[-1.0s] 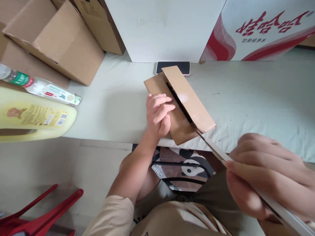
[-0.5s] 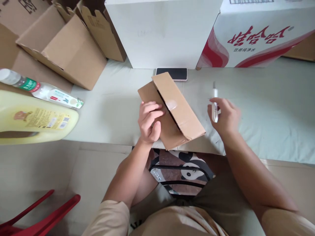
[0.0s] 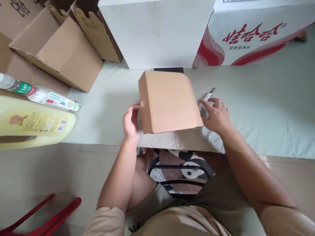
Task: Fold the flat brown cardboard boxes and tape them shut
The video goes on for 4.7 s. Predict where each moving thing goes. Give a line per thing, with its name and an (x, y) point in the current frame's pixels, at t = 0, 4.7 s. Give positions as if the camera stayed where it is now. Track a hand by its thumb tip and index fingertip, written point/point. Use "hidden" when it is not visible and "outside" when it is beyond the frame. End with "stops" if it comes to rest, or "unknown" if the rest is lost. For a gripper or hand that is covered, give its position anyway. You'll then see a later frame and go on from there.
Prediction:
brown cardboard box: (169, 102) (192, 101)
left hand: (129, 108)/(139, 108) (150, 116)/(162, 108)

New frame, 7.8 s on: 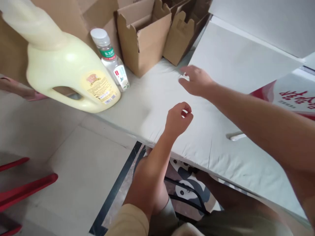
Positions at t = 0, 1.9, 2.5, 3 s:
brown cardboard box: (144, 36) (218, 132) (219, 132) (219, 101)
left hand: (188, 116)/(189, 114) (227, 115)/(218, 110) (219, 112)/(217, 111) (195, 98)/(195, 103)
right hand: (181, 80)/(180, 72) (270, 149)/(265, 135) (279, 158)/(269, 136) (253, 158)/(246, 132)

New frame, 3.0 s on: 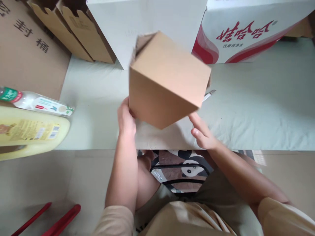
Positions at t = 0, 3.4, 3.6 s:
brown cardboard box: (167, 80) (184, 123) (185, 124)
white utility knife: (208, 96) (223, 113) (216, 112)
left hand: (125, 97)/(135, 99) (167, 115)/(169, 102) (168, 115)/(170, 102)
right hand: (191, 132)/(181, 107) (211, 111)/(205, 109) (202, 110)/(199, 110)

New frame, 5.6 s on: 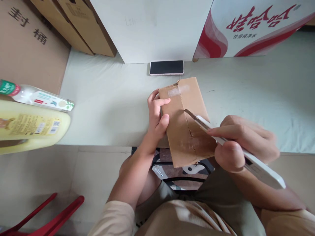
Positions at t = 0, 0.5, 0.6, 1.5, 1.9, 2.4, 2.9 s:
white utility knife: (231, 147) (230, 149) (233, 153) (233, 146) (224, 148) (236, 155) (259, 187)
right hand: (222, 139)/(205, 139) (211, 135)/(207, 141) (215, 139)/(209, 144) (219, 134)/(207, 138) (208, 133)/(203, 142) (217, 140)/(211, 147) (230, 163)/(223, 171)

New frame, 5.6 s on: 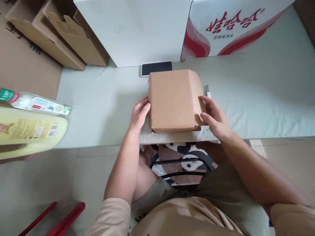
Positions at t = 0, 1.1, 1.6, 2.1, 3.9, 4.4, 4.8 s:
brown cardboard box: (175, 101) (177, 94) (180, 106) (169, 103) hidden hidden hidden
left hand: (149, 103)/(151, 100) (145, 102)/(146, 107) unknown
right hand: (200, 113)/(199, 97) (210, 104)/(206, 100) (226, 107)/(225, 104) (222, 100)/(218, 93) unknown

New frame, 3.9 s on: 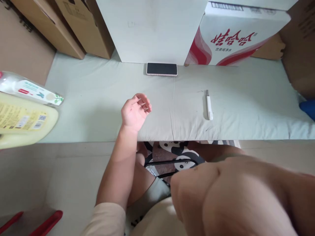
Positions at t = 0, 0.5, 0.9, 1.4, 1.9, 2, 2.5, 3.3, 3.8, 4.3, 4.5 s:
brown cardboard box: (89, 25) (89, 25) (89, 25) (89, 25) (78, 12) (79, 21) (171, 109) (180, 106) (178, 106) (168, 84) (171, 88)

